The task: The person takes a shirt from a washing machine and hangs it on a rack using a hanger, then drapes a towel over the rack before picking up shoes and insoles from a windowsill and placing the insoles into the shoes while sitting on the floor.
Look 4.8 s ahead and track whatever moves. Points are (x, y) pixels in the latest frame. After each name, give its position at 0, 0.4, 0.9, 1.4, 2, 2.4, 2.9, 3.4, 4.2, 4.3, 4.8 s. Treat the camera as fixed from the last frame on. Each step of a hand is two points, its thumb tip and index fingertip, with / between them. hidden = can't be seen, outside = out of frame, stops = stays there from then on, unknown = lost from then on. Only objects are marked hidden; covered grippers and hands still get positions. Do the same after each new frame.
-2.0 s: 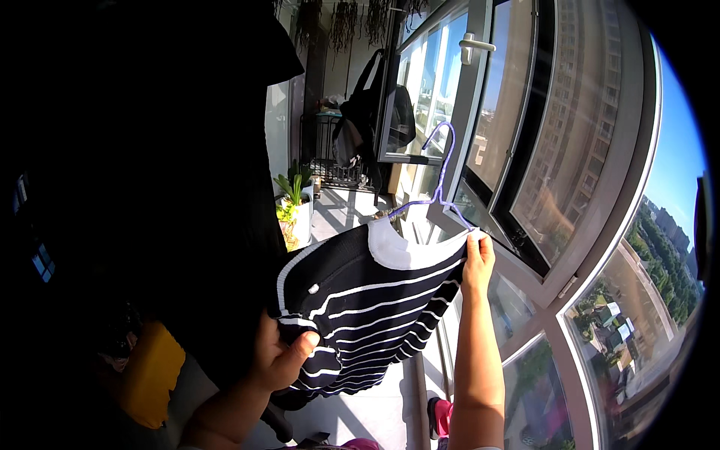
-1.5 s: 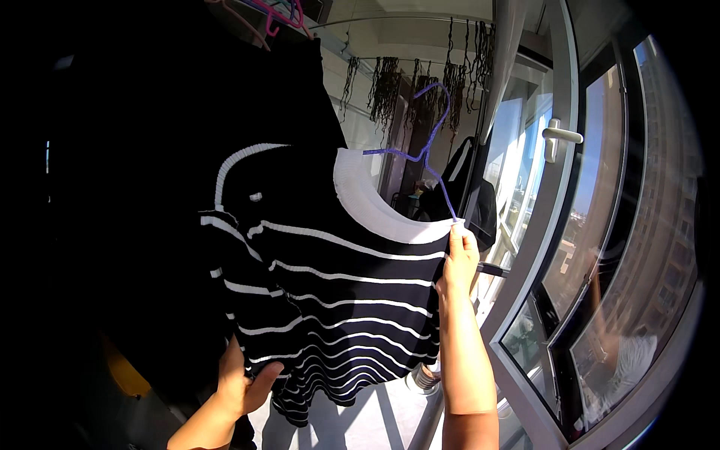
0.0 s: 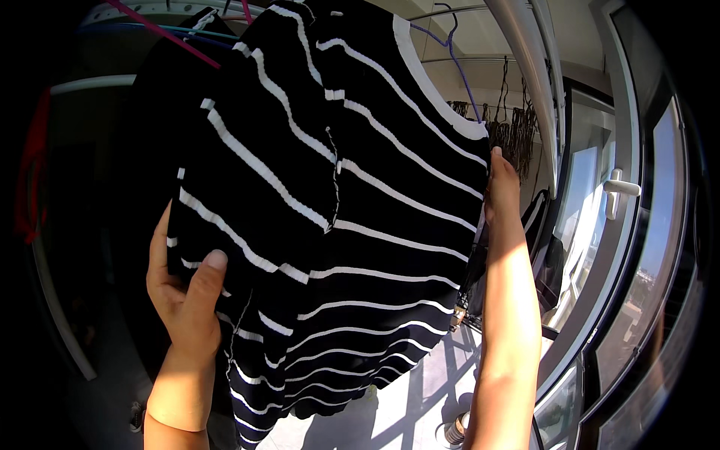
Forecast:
black and white striped shirt: (343, 225) (352, 233) (367, 225) (356, 234) (368, 245) (365, 253) (409, 226) (377, 215) (336, 319) stops
left hand: (217, 256)/(193, 198) (226, 241)/(206, 191) (158, 180)/(174, 173) (146, 171)/(157, 166) (254, 296)/(253, 274) (270, 337)/(271, 326) (230, 262)/(234, 232) (236, 163)/(250, 166) (222, 322)/(195, 274) (191, 363)/(172, 328) unknown
right hand: (492, 150)/(483, 153) (495, 166)/(484, 163) (512, 215)/(498, 213) (491, 232)/(487, 228) (501, 271)/(489, 272) (469, 320)/(465, 311) (462, 320)/(487, 301) (384, 281)/(392, 261) (236, 418)/(224, 388) (202, 431)/(189, 402) (85, 404)/(74, 376)

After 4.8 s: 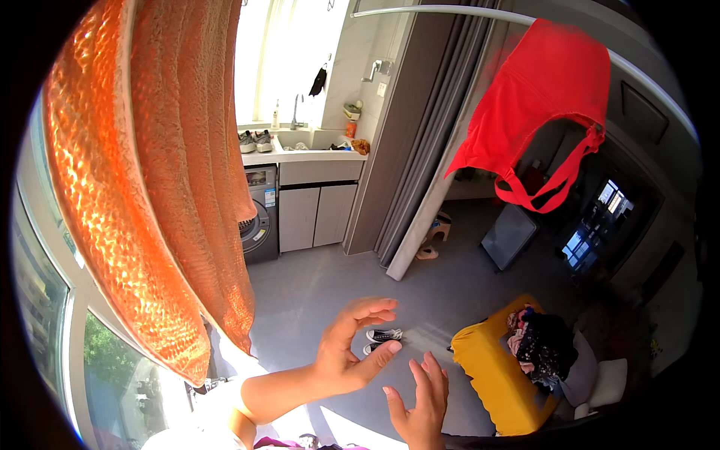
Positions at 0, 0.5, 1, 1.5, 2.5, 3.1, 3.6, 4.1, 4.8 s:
orange towel: (158, 186) (158, 186) (158, 186) (122, 76) (121, 96) (126, 133) (85, 219) (111, 148) (69, 191)
left hand: (385, 347)/(373, 303) (211, 266)/(169, 254) (170, 259)/(136, 242) unknown
right hand: (378, 386)/(405, 360) (302, 275)/(301, 249) (203, 99)/(205, 85) outside outside (184, 61)/(174, 70) (201, 190)/(206, 194) (213, 140)/(202, 151) (217, 25)/(191, 29)

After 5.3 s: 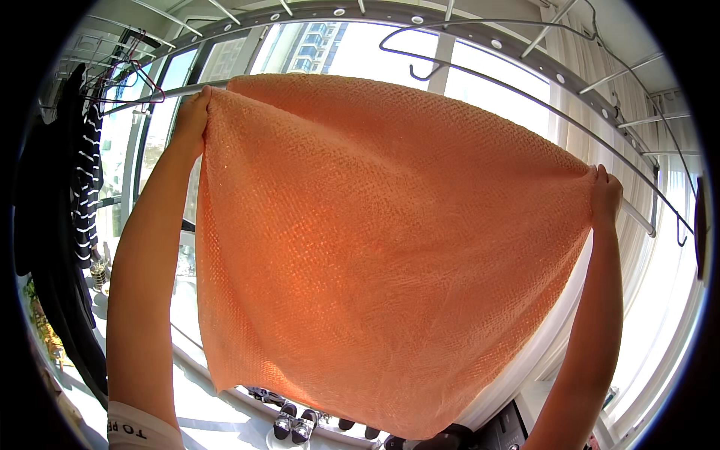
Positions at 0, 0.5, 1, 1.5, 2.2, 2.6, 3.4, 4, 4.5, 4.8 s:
orange towel: (377, 247) (370, 235) (370, 253) (367, 280) (370, 282) (336, 262) (273, 211) (276, 221) (323, 297) (328, 310)
left hand: (207, 87)/(220, 92) (223, 86)/(220, 89) (222, 108)/(225, 120) (221, 253)/(221, 244) (211, 353)/(215, 342) (202, 150)/(219, 156) (181, 114)/(189, 118) (164, 139)/(165, 142) (160, 298)/(163, 297) (167, 303)/(175, 303)
right hand: (604, 165)/(601, 177) (602, 162)/(611, 171) (587, 173)/(600, 181) (503, 325)/(499, 322) (456, 442)/(458, 441) (572, 270)/(577, 269) (488, 141)/(493, 143) (411, 190)/(412, 187) (383, 393)/(380, 391) (348, 407)/(350, 405)

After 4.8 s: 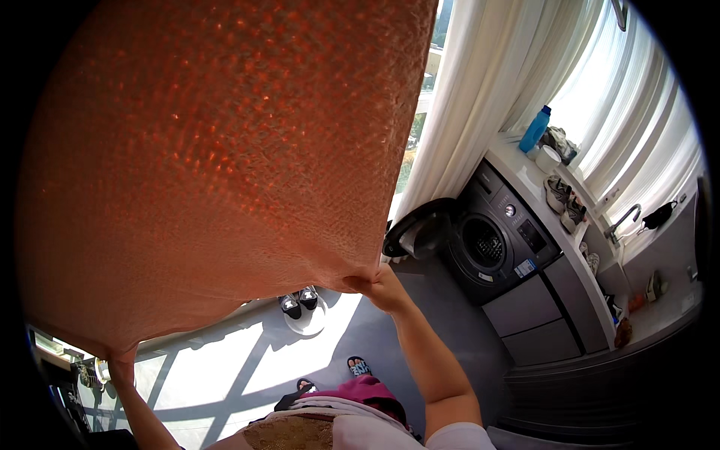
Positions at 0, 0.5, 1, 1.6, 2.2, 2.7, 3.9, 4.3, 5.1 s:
orange towel: (225, 169) (204, 179) (185, 215) (162, 235) (234, 268) hidden hidden hidden hidden
black smiley slipper: (359, 307) (359, 307) (359, 307) (359, 307) (359, 307) (324, 232) (328, 311) (334, 305) (333, 296)
black smiley slipper: (350, 224) (350, 224) (350, 224) (350, 224) (350, 224) (350, 229) (348, 298) (355, 303) (362, 278)
round washing machine door: (421, 228) (421, 228) (421, 228) (421, 228) (421, 228) (421, 228) (421, 228) (421, 228) (389, 239)
white curtain: (472, 101) (472, 101) (472, 101) (472, 101) (472, 101) (472, 101) (472, 101) (472, 101) (423, 195)
left hand: (109, 345)/(112, 331) (128, 337)/(146, 333) (325, 257)/(317, 202) (254, 234)/(233, 204) (295, 235)/(280, 234) (324, 248)/(330, 255) (332, 317)/(347, 320) (336, 310)/(347, 315) (381, 258)/(387, 257)
right hand: (345, 280)/(341, 271) (342, 279)/(339, 277) (332, 253)/(320, 244) (352, 284)/(351, 288) (353, 264)/(353, 269) (355, 241)/(355, 248) (350, 309)/(348, 316) (355, 275)/(356, 269) (382, 267)/(382, 261)

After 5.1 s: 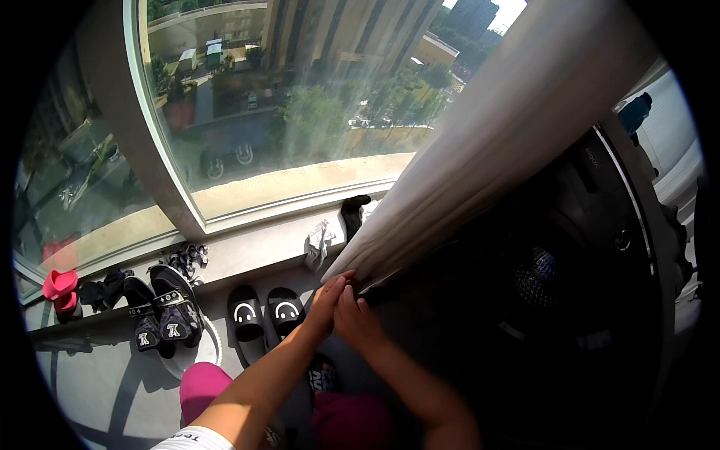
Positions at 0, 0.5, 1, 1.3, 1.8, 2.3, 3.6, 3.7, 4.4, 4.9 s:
round washing machine door: (399, 287) (496, 310) (514, 291) (520, 269) hidden hidden hidden hidden hidden hidden
white curtain: (495, 146) (500, 157) (500, 157) (495, 133) (405, 172) stops
black sock: (353, 214) (353, 214) (353, 214) (353, 214) (352, 217) (303, 245) (276, 290) (281, 289) (270, 310) (267, 296)
light gray sock: (318, 244) (318, 244) (318, 244) (318, 244) (318, 244) (318, 244) (293, 281) (290, 280) (279, 278) (293, 254)
light gray sock: (383, 209) (383, 209) (383, 209) (383, 209) (383, 209) (383, 209) (333, 216) (283, 255) (278, 267) (296, 243)
left hand: (341, 282)/(355, 278) (432, 370)/(437, 359) (443, 330)/(435, 304) (366, 268)/(354, 244) (312, 283)/(298, 266) (298, 226)/(307, 232) (275, 273)/(290, 274) (272, 271)/(291, 272) (276, 308)/(265, 298) (267, 294)/(260, 283)
right hand: (340, 306)/(342, 292) (419, 379)/(423, 372) (492, 368)/(494, 364) (379, 290)/(388, 273) (344, 235)/(361, 229) (314, 287)/(318, 282) (332, 234)/(330, 230) (302, 283)/(296, 277) (294, 236)/(273, 248) (314, 229)/(310, 220)

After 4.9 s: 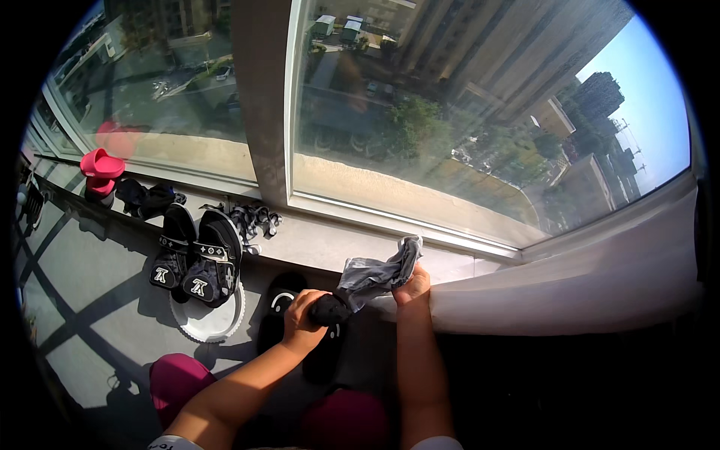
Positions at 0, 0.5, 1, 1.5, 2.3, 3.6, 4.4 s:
black sock: (328, 310) (303, 303) (289, 289) (354, 231) stops
light gray sock: (377, 278) (420, 248) stops
light gray sock: (388, 270) (419, 263) stops
black sneaker with white logo: (172, 247) (172, 247) (172, 247) (172, 247) (177, 249) (141, 277) (152, 249)
black sneaker with white logo: (213, 259) (213, 259) (213, 259) (213, 259) (208, 258) (156, 306) (156, 306)
left hand: (330, 309)/(330, 296) (312, 288)/(313, 288) (253, 261)/(255, 257) (284, 276)/(279, 271) (167, 286)/(168, 254) (136, 293)/(140, 279) (120, 239)/(148, 238)
right hand: (408, 260)/(408, 247) (429, 266)/(435, 272) (336, 300)/(334, 289) (319, 287)/(318, 261) (227, 302)/(216, 255) (150, 301)/(148, 295) (134, 252)/(131, 242)

